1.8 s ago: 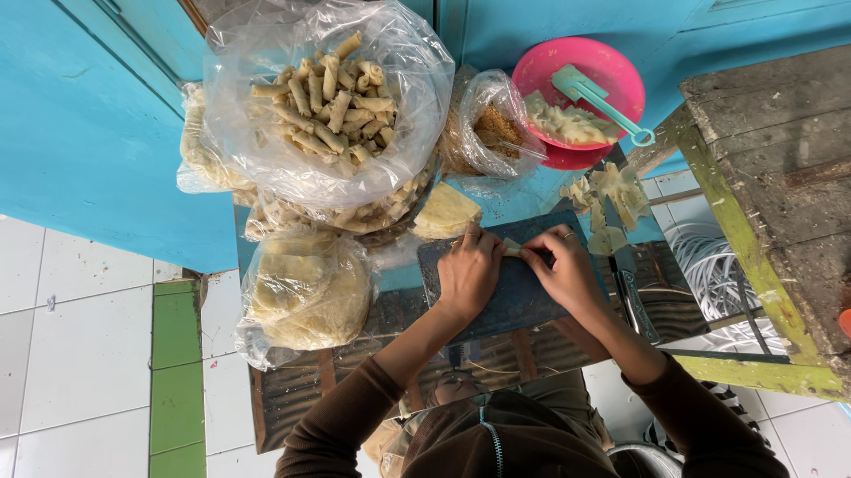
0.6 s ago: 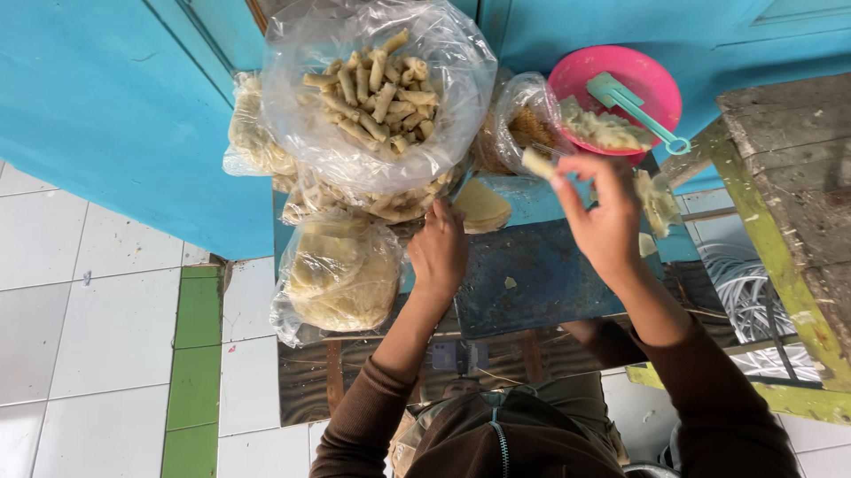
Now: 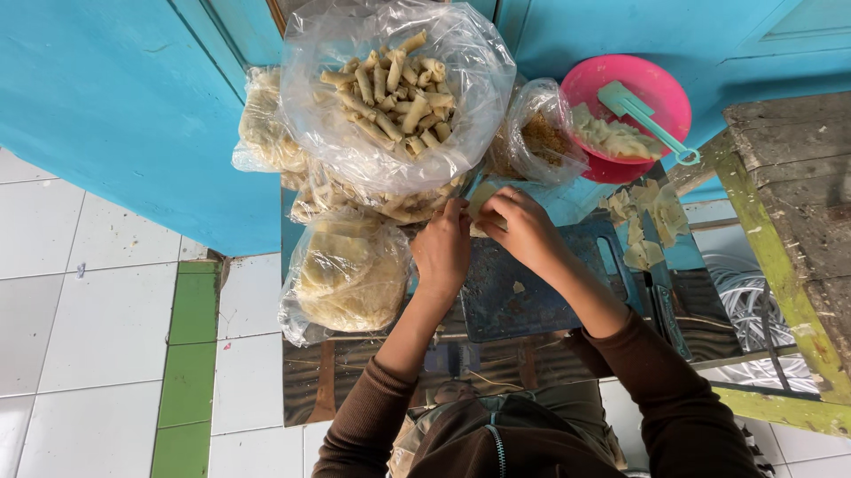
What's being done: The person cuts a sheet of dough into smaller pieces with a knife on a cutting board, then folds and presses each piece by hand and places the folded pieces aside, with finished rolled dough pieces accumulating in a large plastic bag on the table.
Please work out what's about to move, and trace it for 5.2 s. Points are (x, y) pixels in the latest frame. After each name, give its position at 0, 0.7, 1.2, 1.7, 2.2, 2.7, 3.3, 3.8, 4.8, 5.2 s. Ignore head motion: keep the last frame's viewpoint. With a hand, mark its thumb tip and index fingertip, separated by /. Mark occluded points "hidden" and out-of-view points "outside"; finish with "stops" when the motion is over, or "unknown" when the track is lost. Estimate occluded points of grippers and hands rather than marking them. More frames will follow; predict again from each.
thin dough wrapper: hidden (569, 213) (549, 258) (551, 257) (544, 261) stops
small clear plastic spoon: (562, 157) (562, 157) (562, 157) (562, 157) (562, 157) (562, 157) (562, 157) (563, 156) (555, 148) (573, 199)
left hand: (465, 217)/(461, 205) (489, 219)/(482, 210) (536, 274)/(516, 257) (537, 266)/(522, 260) (523, 266)/(513, 248) (528, 263)/(512, 248) (522, 264)/(511, 249) (520, 265)/(512, 247) (520, 266)/(512, 248) (526, 273)/(513, 246)
right hand: (480, 222)/(486, 210) (582, 226)/(582, 220) (595, 158)/(597, 128) (592, 158)/(598, 141) (574, 261)/(540, 245) (583, 260)/(563, 254) (563, 281)/(529, 253) (585, 172)/(585, 154) (569, 159)/(565, 147) (621, 228)/(612, 213)

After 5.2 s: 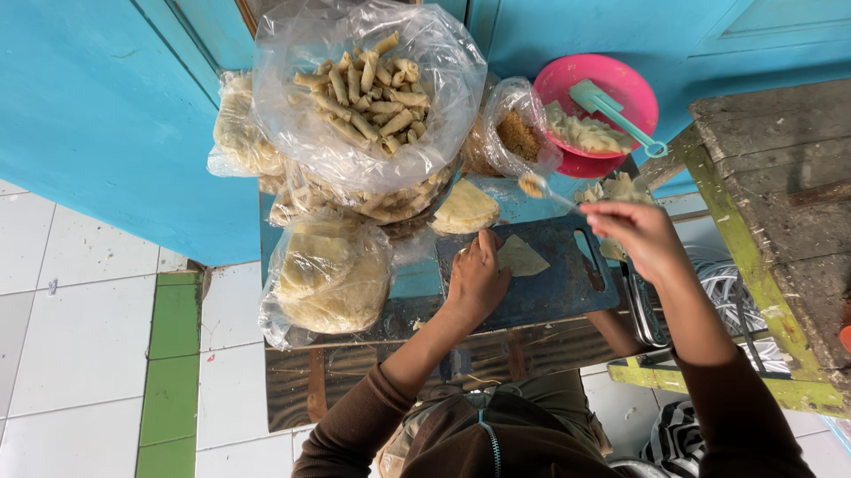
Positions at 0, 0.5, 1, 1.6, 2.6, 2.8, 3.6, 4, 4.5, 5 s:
thin dough wrapper: (521, 258) (520, 258) (519, 259) (523, 260) (516, 252) (518, 254) (514, 249) (513, 253) (516, 240) (519, 100)
small clear plastic spoon: (551, 195) (541, 266) (541, 262) (534, 158) stops
left hand: (508, 269)/(494, 244) (518, 273)/(494, 245) (512, 273)/(493, 245) (504, 280)/(500, 254) (504, 256)/(505, 254) (509, 269)/(506, 258) (507, 256)/(502, 255) (508, 255)/(493, 251) (488, 226)/(477, 223) (436, 215)/(429, 211)
right hand: (597, 222)/(588, 208) (583, 286)/(575, 268) (589, 274)/(577, 260) (537, 266)/(555, 252) (525, 259)/(529, 252) (529, 272)/(532, 263) (525, 263)/(527, 255) (531, 259)/(528, 248) (535, 254)/(517, 220) (521, 116)/(535, 110)

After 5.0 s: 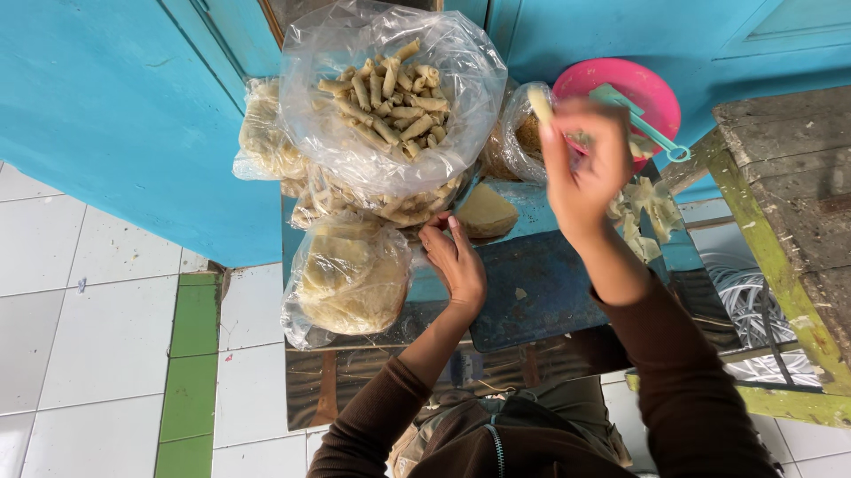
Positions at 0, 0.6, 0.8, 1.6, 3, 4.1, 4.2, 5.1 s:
left hand: (454, 219)/(447, 215) (442, 221)/(446, 220) (444, 222)/(447, 223) (442, 218)/(445, 221) (526, 296)/(508, 266) (532, 265)/(516, 241) (532, 264)/(516, 242) (530, 270)/(514, 254)
right hand: (541, 121)/(556, 115) (491, 217)/(487, 207) (487, 231)/(481, 215) (489, 227)/(486, 217) (527, 274)/(521, 258) (614, 190)/(621, 182) (639, 160)/(648, 153) (562, 155)/(573, 137)

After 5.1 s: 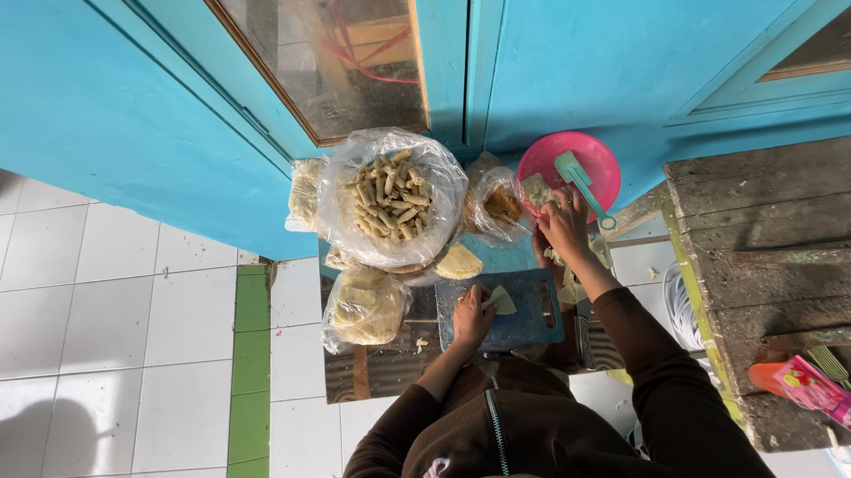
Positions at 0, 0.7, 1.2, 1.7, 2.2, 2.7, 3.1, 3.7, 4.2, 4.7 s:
small clear plastic spoon: (515, 223) (515, 223) (515, 223) (515, 223) (515, 223) (515, 223) (515, 223) (521, 219) (513, 220) (518, 247)
right hand: (528, 211)/(536, 200) (519, 241)/(526, 227) (499, 291)/(484, 280) (512, 293)/(491, 276) (519, 301)/(487, 276) (526, 296)/(490, 273) (527, 299)/(511, 297) (519, 214)/(534, 202) (515, 219)/(518, 212) (536, 257)/(535, 250)

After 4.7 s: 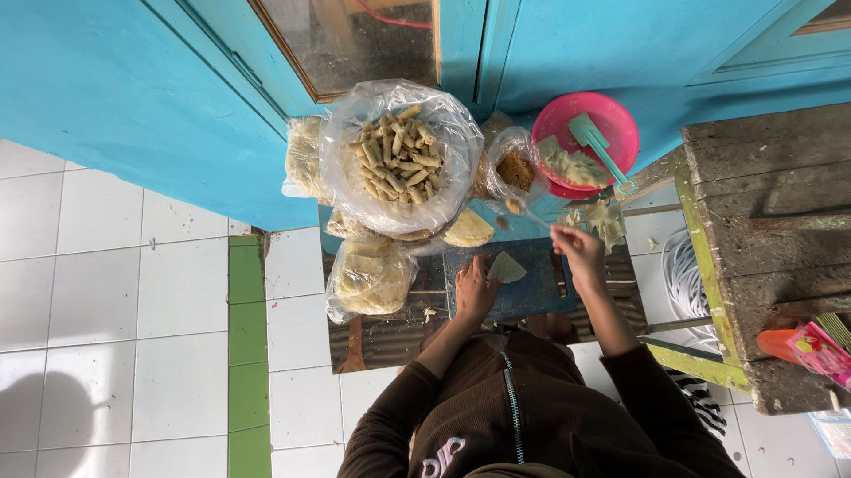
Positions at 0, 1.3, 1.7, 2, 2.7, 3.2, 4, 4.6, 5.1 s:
small clear plastic spoon: (528, 214) (526, 270) (528, 182) stops
left hand: (500, 274)/(491, 250) (504, 277)/(490, 246) (503, 276)/(491, 250) (500, 282)/(495, 260) (497, 268)/(502, 264) (499, 265)/(497, 260) (504, 265)/(496, 264) (506, 273)/(503, 266) (503, 261)/(497, 259)
right hand: (547, 224)/(545, 217) (550, 277)/(551, 270) (523, 198)/(538, 184) (511, 267)/(527, 261) (504, 270)/(503, 261) (502, 263)/(506, 257) (502, 261)/(513, 263) (508, 271)/(506, 263) (508, 260)/(505, 252)

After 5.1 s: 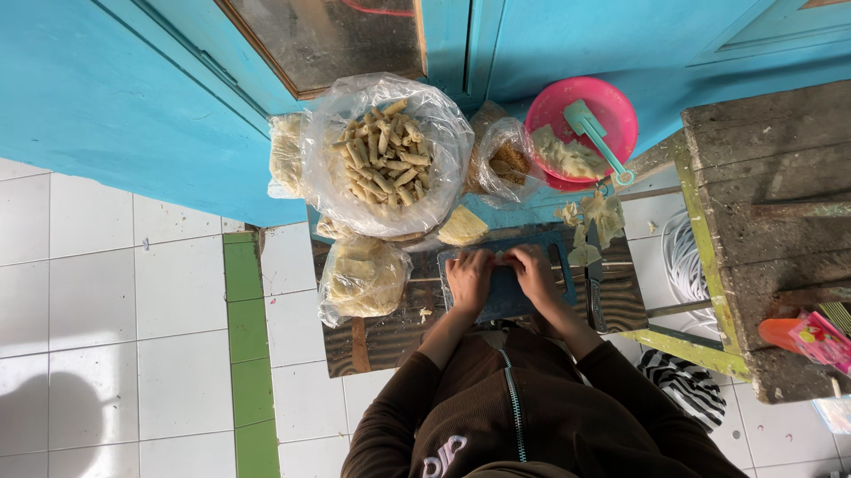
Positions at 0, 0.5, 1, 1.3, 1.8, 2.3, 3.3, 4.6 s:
thin dough wrapper: (503, 259) (500, 258) (513, 192) hidden hidden hidden hidden hidden
thin dough wrapper: hidden hidden hidden hidden hidden (482, 217) (514, 266) (512, 266)
left hand: (499, 255)/(492, 253) (495, 247)/(483, 247) (451, 237)/(436, 226) (460, 231)/(439, 220) (446, 227)/(447, 223) (442, 225)/(445, 225) (497, 260)/(488, 247) (491, 253)/(489, 249)
right hand: (503, 254)/(501, 246) (509, 254)/(501, 245) (520, 201)/(526, 188) (444, 189)/(445, 177) (452, 228)/(454, 222) (500, 196)/(495, 197) (627, 190)/(629, 187) (582, 238)/(590, 234)

